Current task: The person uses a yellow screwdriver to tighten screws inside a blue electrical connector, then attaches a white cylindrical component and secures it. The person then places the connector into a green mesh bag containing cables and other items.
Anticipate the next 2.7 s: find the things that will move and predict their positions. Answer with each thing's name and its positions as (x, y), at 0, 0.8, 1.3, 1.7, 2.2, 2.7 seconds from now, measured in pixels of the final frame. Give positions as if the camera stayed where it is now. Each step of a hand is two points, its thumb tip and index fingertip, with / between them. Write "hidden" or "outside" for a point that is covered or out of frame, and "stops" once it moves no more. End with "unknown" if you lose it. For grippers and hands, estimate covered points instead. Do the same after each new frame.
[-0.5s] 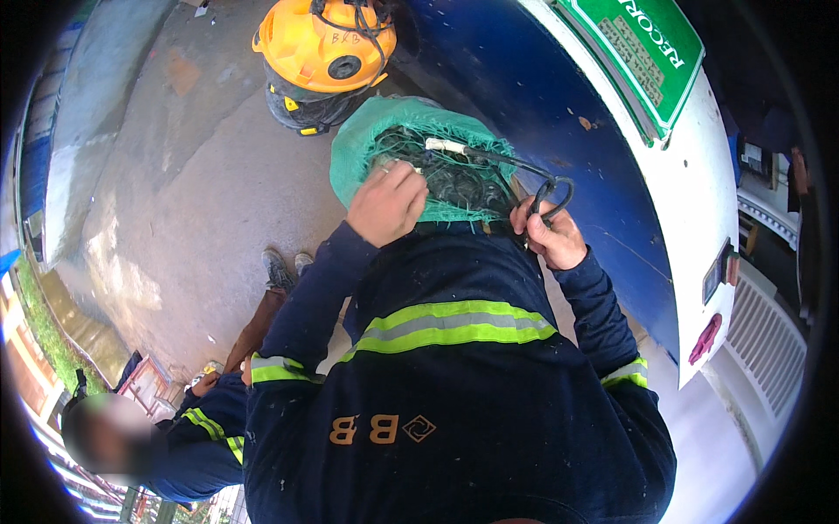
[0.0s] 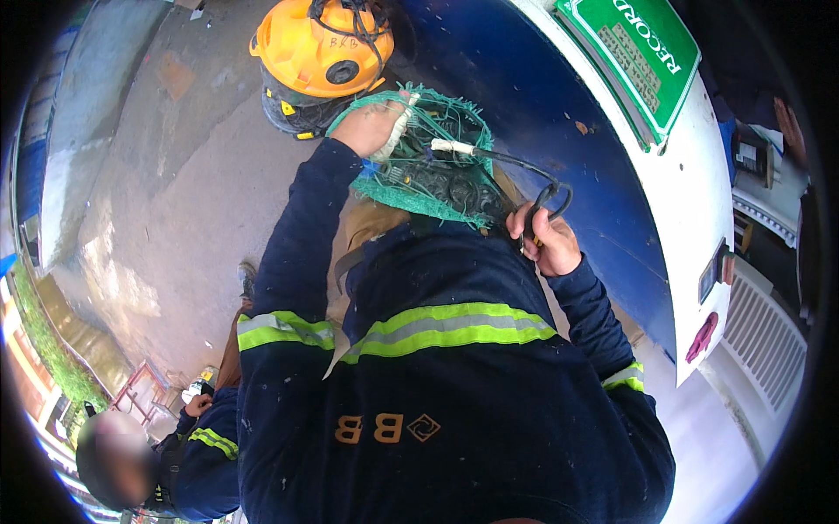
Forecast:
green mesh bag with contents: (422, 157) (413, 165) (420, 161) (423, 151) (412, 154) (404, 145)
white and blue electrical connector: (388, 139) (385, 197) (345, 174) (355, 142) (354, 148) (350, 136)
looped black cable with white end: (540, 187) (506, 163) (539, 144) (527, 122) (526, 133) (556, 133)
left hand: (401, 117)/(401, 105) (404, 156)/(418, 153) (370, 135)/(379, 145) (389, 156)/(361, 113) (379, 162)/(360, 119) (364, 151)/(350, 88)
right hand: (547, 209)/(518, 232) (493, 207)/(490, 216) (514, 181)/(505, 191) (504, 157)/(496, 170) (507, 164)/(503, 185) (525, 166)/(522, 186)

